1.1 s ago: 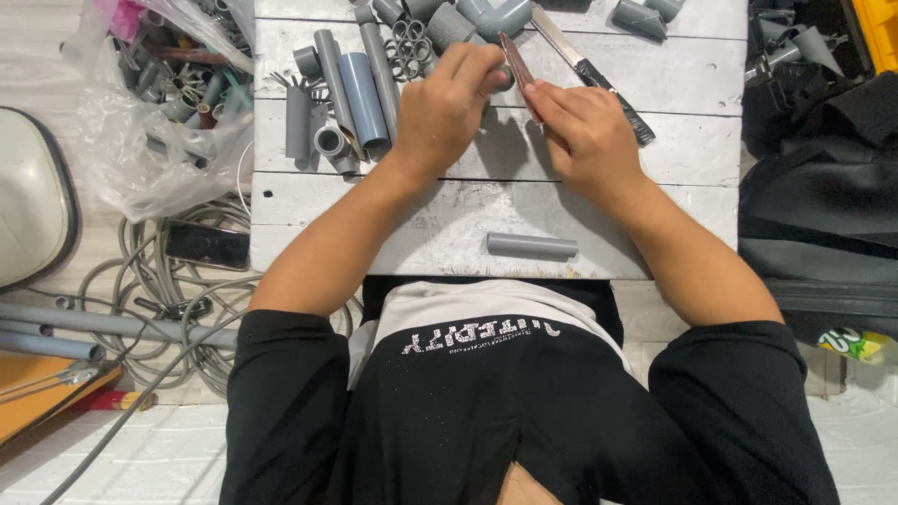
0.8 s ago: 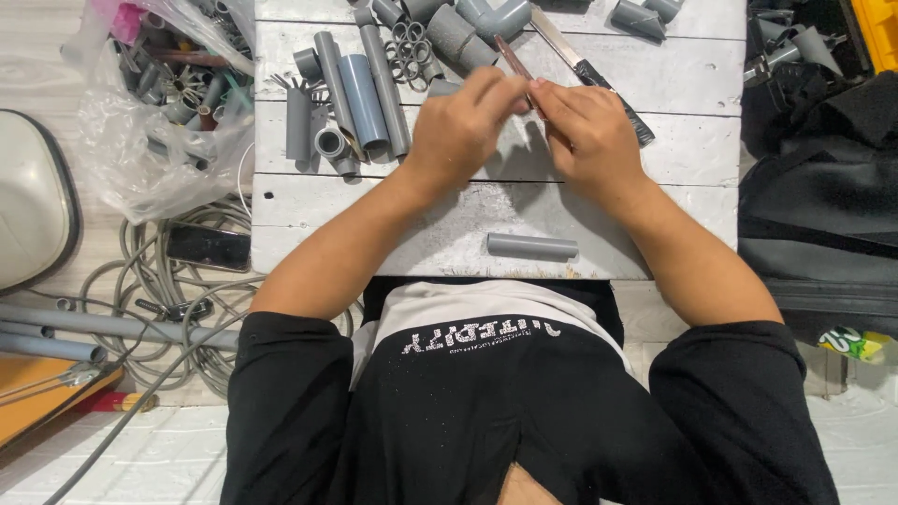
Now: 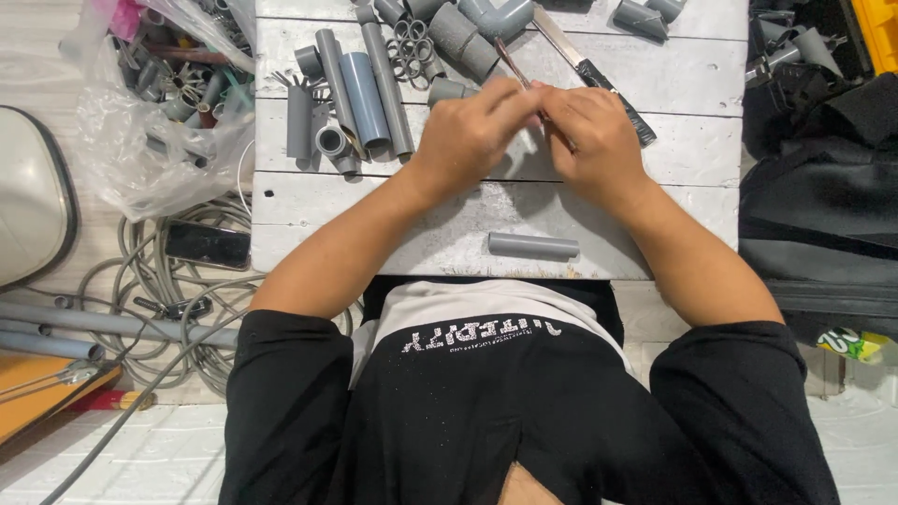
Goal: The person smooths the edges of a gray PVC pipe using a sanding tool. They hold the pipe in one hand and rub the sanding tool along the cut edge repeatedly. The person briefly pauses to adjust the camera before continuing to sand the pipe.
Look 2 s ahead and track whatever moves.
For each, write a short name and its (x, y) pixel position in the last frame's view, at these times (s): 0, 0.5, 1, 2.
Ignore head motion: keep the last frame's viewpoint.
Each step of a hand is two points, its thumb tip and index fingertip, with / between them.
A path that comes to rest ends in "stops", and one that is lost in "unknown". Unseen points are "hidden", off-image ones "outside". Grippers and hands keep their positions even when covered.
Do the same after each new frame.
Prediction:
short gray PVC pipe: (480, 101) (474, 76) (479, 90) (478, 88)
left hand: (535, 109)/(535, 96) (509, 75)/(507, 68) (521, 92)/(523, 83) (514, 84)/(517, 76)

